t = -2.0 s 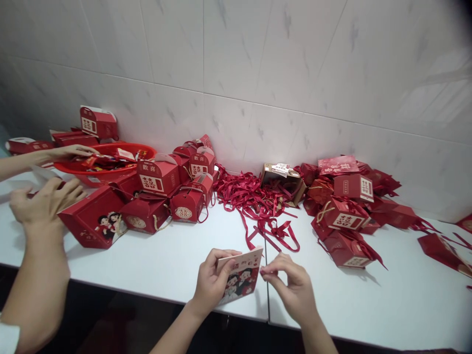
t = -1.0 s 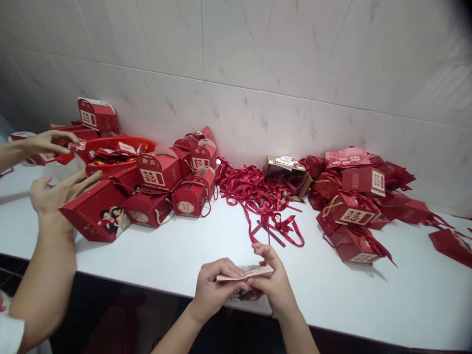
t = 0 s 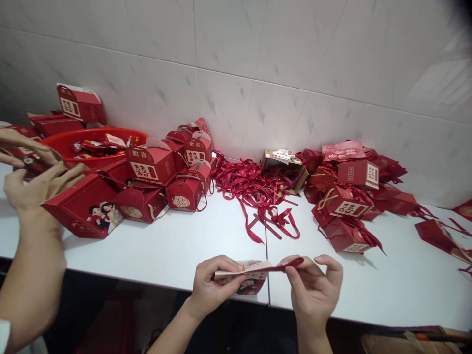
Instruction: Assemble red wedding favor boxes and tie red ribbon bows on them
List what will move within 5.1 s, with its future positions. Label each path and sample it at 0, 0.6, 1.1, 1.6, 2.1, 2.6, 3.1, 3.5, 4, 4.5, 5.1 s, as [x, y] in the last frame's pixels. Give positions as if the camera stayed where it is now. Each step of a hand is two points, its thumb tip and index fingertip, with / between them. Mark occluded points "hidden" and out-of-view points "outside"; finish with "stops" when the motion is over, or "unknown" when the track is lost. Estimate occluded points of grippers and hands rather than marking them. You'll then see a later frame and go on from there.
red favor box with couple picture: [247, 279] [246, 287] [245, 288] [245, 289] [246, 289] [245, 287] [246, 286] [400, 148] stops
short red ribbon: [286, 265] [257, 268] [258, 272] [260, 278] [261, 279] [257, 276] [259, 259] [415, 126] stops
red favor box with gold cord handles: [140, 203] [140, 203] [140, 203] [140, 203] [140, 203] [140, 203] [140, 203] [140, 203] [140, 203] [138, 205] [214, 254]
left hand: [241, 277]/[237, 275] [243, 279]/[240, 277] [244, 279]/[240, 277] [244, 283]/[236, 272] [243, 281]/[234, 272] [243, 277]/[245, 278] [237, 281]/[232, 249] [205, 245]/[187, 222] [170, 206]/[128, 192] [153, 206]/[130, 198] [211, 269]/[206, 241]
right hand: [289, 268]/[308, 264] [250, 266]/[244, 262] [251, 268]/[241, 274] [253, 276]/[244, 283] [256, 277]/[246, 279] [261, 289]/[251, 277] [267, 269]/[266, 269] [325, 199]/[328, 190] [256, 255]/[258, 258] [257, 263]/[256, 266] [256, 242]/[256, 238]

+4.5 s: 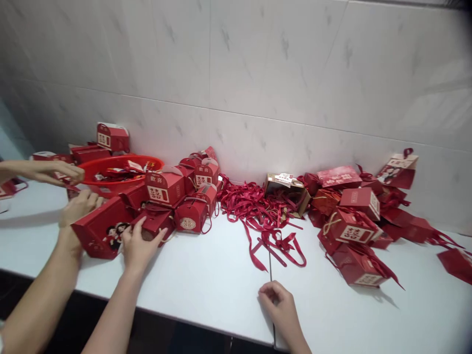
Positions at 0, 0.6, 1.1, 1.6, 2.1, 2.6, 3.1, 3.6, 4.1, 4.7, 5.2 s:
red favor box with gold cord handles: [156, 225] [219, 277] [227, 283] [222, 287] [227, 287] [228, 287] [229, 286] [225, 286] [222, 287] [221, 296] [236, 296]
long red satin ribbon: [252, 253] [252, 253] [256, 258] [253, 262] [249, 269] [249, 274] [245, 271] [275, 282] [243, 308] [239, 320] [228, 280]
left hand: [166, 226]/[146, 219] [215, 296]/[212, 264] [222, 305]/[219, 265] [217, 307]/[216, 263] [231, 280]/[236, 273] [229, 274]/[236, 270] [229, 274]/[237, 270] [220, 265]/[226, 264] [205, 275]/[203, 272] [205, 273]/[206, 269] [192, 276]/[190, 288]
right hand: [262, 292]/[261, 295] [261, 268]/[261, 263] [261, 264]/[263, 270] unknown

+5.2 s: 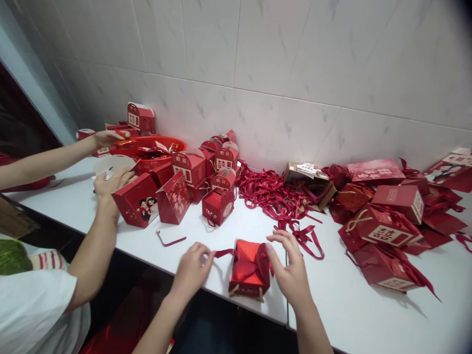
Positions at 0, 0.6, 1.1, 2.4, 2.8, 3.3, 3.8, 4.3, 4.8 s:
long red satin ribbon: [247, 259] [251, 256] [252, 251] [265, 257] [269, 260] [270, 260] [274, 261] [286, 219] [272, 247]
left hand: [212, 251]/[210, 260] [225, 258]/[229, 269] [219, 242]/[221, 240] [237, 210]/[238, 204] [245, 211]/[246, 206] [253, 206]/[251, 200] [266, 204]/[262, 200] [284, 227]/[273, 186] [271, 237]/[274, 209]
right hand: [268, 247]/[266, 245] [276, 253]/[264, 259] [293, 253]/[293, 254] [311, 220]/[314, 213] [309, 216]/[328, 206] [318, 215]/[321, 204] [330, 212]/[324, 214] [289, 219]/[284, 217] [289, 242]/[273, 242]

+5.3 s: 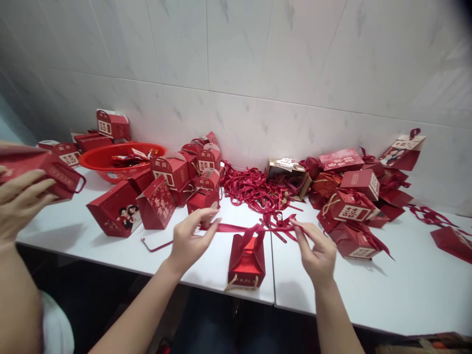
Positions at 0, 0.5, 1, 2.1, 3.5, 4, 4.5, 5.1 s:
red favor box with gold cord handles: [247, 261] [247, 261] [247, 261] [248, 271] [260, 256] [393, 240] stops
long red satin ribbon: [254, 230] [249, 252] [249, 252] [250, 258] [259, 242] hidden hidden hidden
red favor box with red cord handles: [41, 172] [41, 172] [41, 172] [41, 172] [41, 172] [183, 205] [188, 214] [214, 252]
left hand: [214, 225]/[215, 215] [221, 248]/[218, 244] [228, 245]/[227, 253] [244, 258]/[256, 263] [221, 247]/[217, 225] [194, 214]/[175, 199] [188, 215]/[171, 200] [206, 243]/[202, 226]
right hand: [297, 233]/[291, 225] [279, 246]/[274, 233] [272, 259]/[278, 266] [253, 265]/[252, 267] [275, 263]/[276, 223] [301, 226]/[312, 203] [271, 261]/[268, 238] [272, 227]/[267, 223]

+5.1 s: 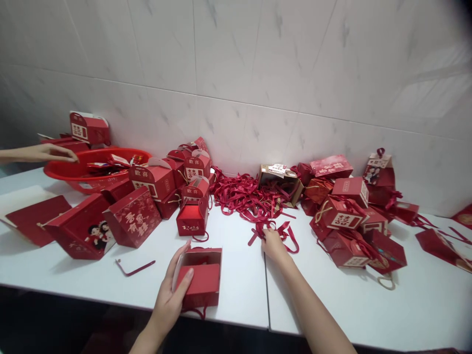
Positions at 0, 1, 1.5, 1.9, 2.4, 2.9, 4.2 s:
red favor box with red cord handles: [199, 278] [232, 277] [232, 278] [232, 278] [232, 274] [231, 273] [234, 279]
long red satin ribbon: [262, 230] [285, 216] outside [288, 318] [260, 269] [259, 265] [261, 281]
left hand: [191, 266]/[187, 245] [228, 267]/[216, 241] outside [198, 337]/[211, 315] [242, 272]/[245, 244] [243, 274]/[248, 248] [220, 261]/[222, 246]
right hand: [265, 239]/[260, 234] [289, 225]/[287, 229] unknown

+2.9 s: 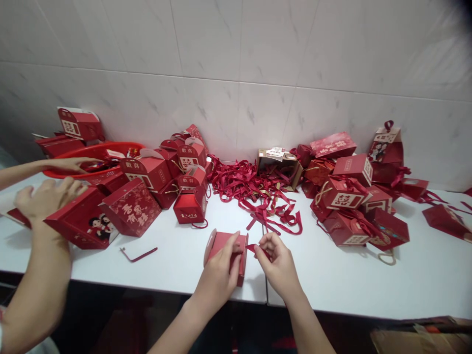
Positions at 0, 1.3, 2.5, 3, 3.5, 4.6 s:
long red satin ribbon: [253, 248] [250, 263] [223, 255] [214, 251] [231, 245] [230, 239]
left hand: [237, 257]/[241, 233] [212, 246]/[212, 232] [206, 249]/[205, 238] [200, 240]/[204, 245] [184, 242]/[185, 242] [217, 241]/[211, 248]
right hand: [256, 246]/[260, 247] [272, 240]/[263, 241] [217, 244]/[221, 253] [213, 239]/[218, 241] [262, 238]/[261, 241] [243, 246]/[254, 253]

